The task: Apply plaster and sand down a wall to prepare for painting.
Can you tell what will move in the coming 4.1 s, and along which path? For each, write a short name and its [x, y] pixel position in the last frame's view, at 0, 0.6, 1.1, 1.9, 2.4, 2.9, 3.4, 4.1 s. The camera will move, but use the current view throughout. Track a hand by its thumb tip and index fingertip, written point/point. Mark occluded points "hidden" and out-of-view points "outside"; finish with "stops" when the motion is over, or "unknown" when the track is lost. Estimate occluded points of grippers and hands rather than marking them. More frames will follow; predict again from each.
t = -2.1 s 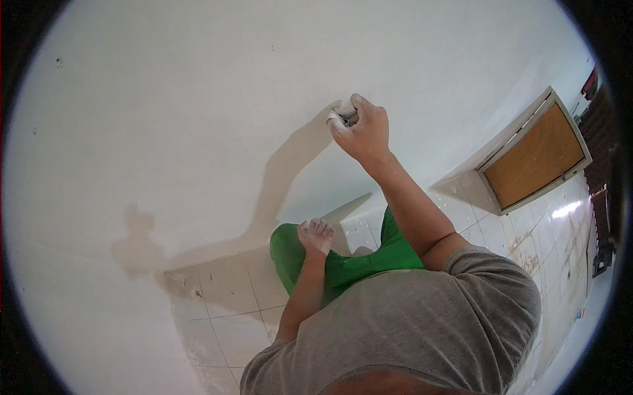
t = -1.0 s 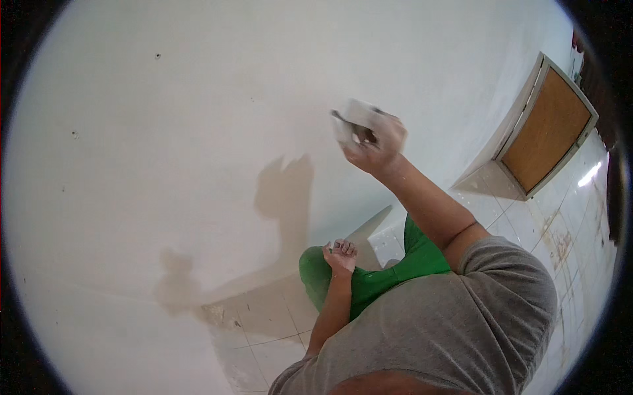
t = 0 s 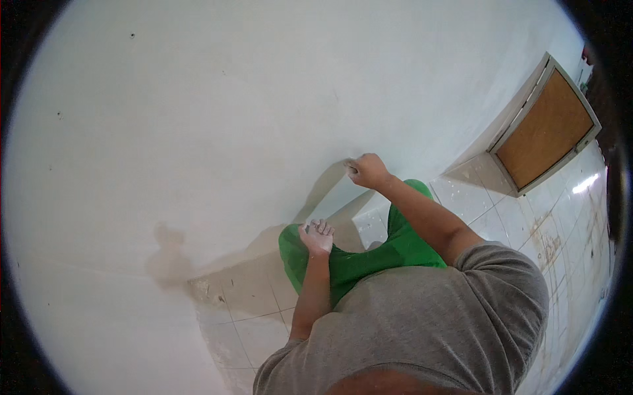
dusty white sandpaper sheet: [351, 168] [345, 138] [348, 194] [344, 218] [344, 208] [343, 211] [337, 217] [394, 57]
left hand: [304, 222]/[316, 225] [306, 224]/[316, 229] [329, 210]/[343, 211] [355, 233]/[341, 221] [339, 216]/[332, 204] [345, 224]/[337, 210] [316, 206]/[309, 198] [307, 219]/[310, 217]
right hand: [346, 165]/[345, 161] [340, 137]/[349, 141] [348, 198]/[340, 187] [362, 212]/[359, 203] [366, 207]/[358, 196] [355, 200]/[354, 191] [337, 230]/[323, 211] [382, 78]/[384, 47]

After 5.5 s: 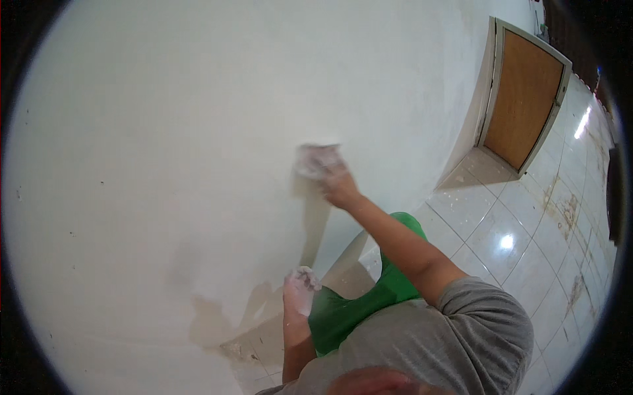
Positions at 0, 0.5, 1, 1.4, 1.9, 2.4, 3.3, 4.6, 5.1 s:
dusty white sandpaper sheet: [318, 159] [310, 159] [312, 115] [366, 121] [354, 137] [321, 153] [364, 132] [356, 147] [319, 173]
left hand: [290, 269]/[305, 273] [288, 268]/[306, 274] [288, 271]/[307, 273] [299, 271]/[318, 273] [308, 274]/[322, 277] [322, 280]/[321, 271] [312, 300]/[313, 290] [290, 299]/[297, 292] [303, 284]/[309, 281]
right hand: [319, 179]/[306, 160] [316, 173]/[307, 154] [317, 142]/[311, 117] [354, 140]/[360, 115] [342, 150]/[341, 131] [320, 168]/[316, 146] [347, 143]/[356, 124] [338, 149]/[348, 139] [311, 194]/[305, 174]

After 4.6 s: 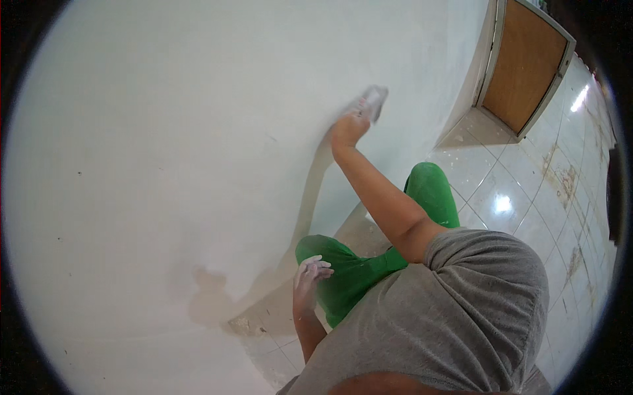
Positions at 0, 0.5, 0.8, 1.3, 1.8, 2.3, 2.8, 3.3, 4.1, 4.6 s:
dusty white sandpaper sheet: [370, 104] [335, 131] [313, 87] [363, 94] [320, 182] [316, 193] [337, 184] [327, 120] [308, 116] [365, 172]
left hand: [313, 265]/[319, 257] [325, 248]/[330, 244] [309, 244]/[314, 243] [303, 246]/[309, 245] [312, 199]/[312, 197] [307, 204]/[296, 195] [341, 190]/[334, 178] [324, 142]/[330, 116] [314, 139]/[315, 113] [367, 181]/[367, 170]
right hand: [353, 106]/[361, 96] [327, 152]/[321, 132] [311, 122]/[300, 96] [359, 110]/[351, 96] [348, 146]/[339, 156] [368, 139]/[365, 154] [352, 179]/[349, 172] [361, 200]/[361, 204] [371, 195]/[365, 201] [397, 204]/[392, 207]

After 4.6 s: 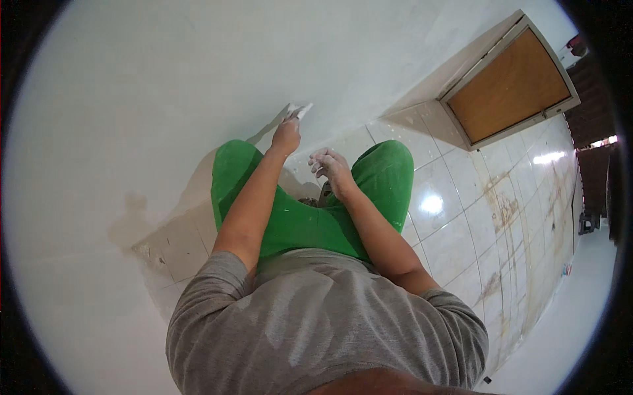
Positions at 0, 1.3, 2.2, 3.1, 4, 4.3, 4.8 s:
dusty white sandpaper sheet: [298, 113] [271, 58] [275, 32] hidden [308, 99] [281, 31] [325, 102]
left hand: [297, 123]/[301, 111] [255, 132]/[261, 129] [305, 203]/[307, 201] [238, 119]/[252, 116] [261, 133]/[266, 137] [263, 133]/[267, 138] [266, 131]/[269, 136]
right hand: [319, 155]/[313, 157] [278, 40]/[265, 19] [273, 11]/outside [289, 23]/outside [303, 114]/[305, 101] [288, 60]/[277, 32] [319, 118]/[322, 110]

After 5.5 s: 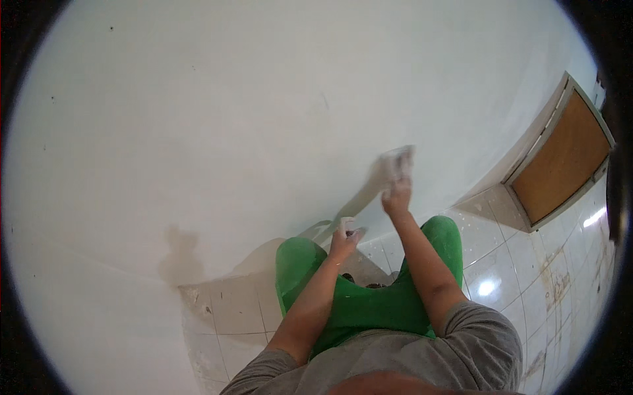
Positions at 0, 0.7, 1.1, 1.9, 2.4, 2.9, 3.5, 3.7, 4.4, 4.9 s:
dusty white sandpaper sheet: [398, 164] [421, 159] [408, 152] [430, 170] [410, 179] [405, 182] [368, 233] [370, 227] [361, 219] [344, 125]
left hand: [359, 231]/[353, 221] [365, 226]/[358, 222] [367, 227]/[357, 225] [348, 220]/[347, 230] [357, 219]/[355, 224] [368, 225]/[367, 222] [364, 218]/[367, 220] [367, 219]/[371, 226] [356, 213]/[354, 216] [350, 144]/[360, 120]
right hand: [389, 178]/[396, 159] [404, 168]/[418, 150] [395, 165]/[402, 144] [412, 178]/[421, 164] [403, 193]/[404, 172] [402, 192]/[406, 183] [376, 226]/[370, 219] [379, 220]/[375, 213] [373, 223]/[372, 211] [386, 203]/[380, 197]

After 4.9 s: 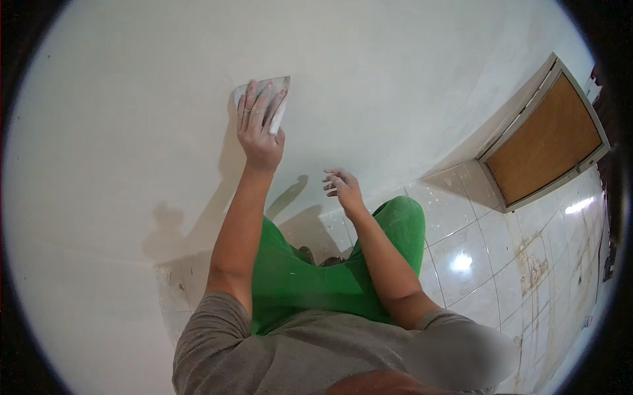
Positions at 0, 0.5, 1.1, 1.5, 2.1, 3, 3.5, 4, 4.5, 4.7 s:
dusty white sandpaper sheet: [264, 101] [303, 119] [306, 134] [298, 136] [322, 119] [357, 179] [347, 172] [361, 129] [364, 88] [373, 141]
left hand: [273, 120]/[279, 93] [315, 132]/[312, 110] [316, 149]/[320, 127] [313, 153]/[313, 131] [335, 137]/[334, 113] [343, 180]/[343, 173] [315, 181]/[320, 177] [315, 180]/[322, 182] [315, 175]/[322, 179] [313, 180]/[317, 180]
right hand: [332, 177]/[327, 171] [348, 189]/[348, 183] [350, 190]/[354, 178] [352, 192]/[355, 181] [348, 192]/[350, 182] [342, 194]/[340, 192] [352, 181]/[350, 169] [363, 140]/[360, 116] [370, 109]/[366, 79] [368, 150]/[375, 130]

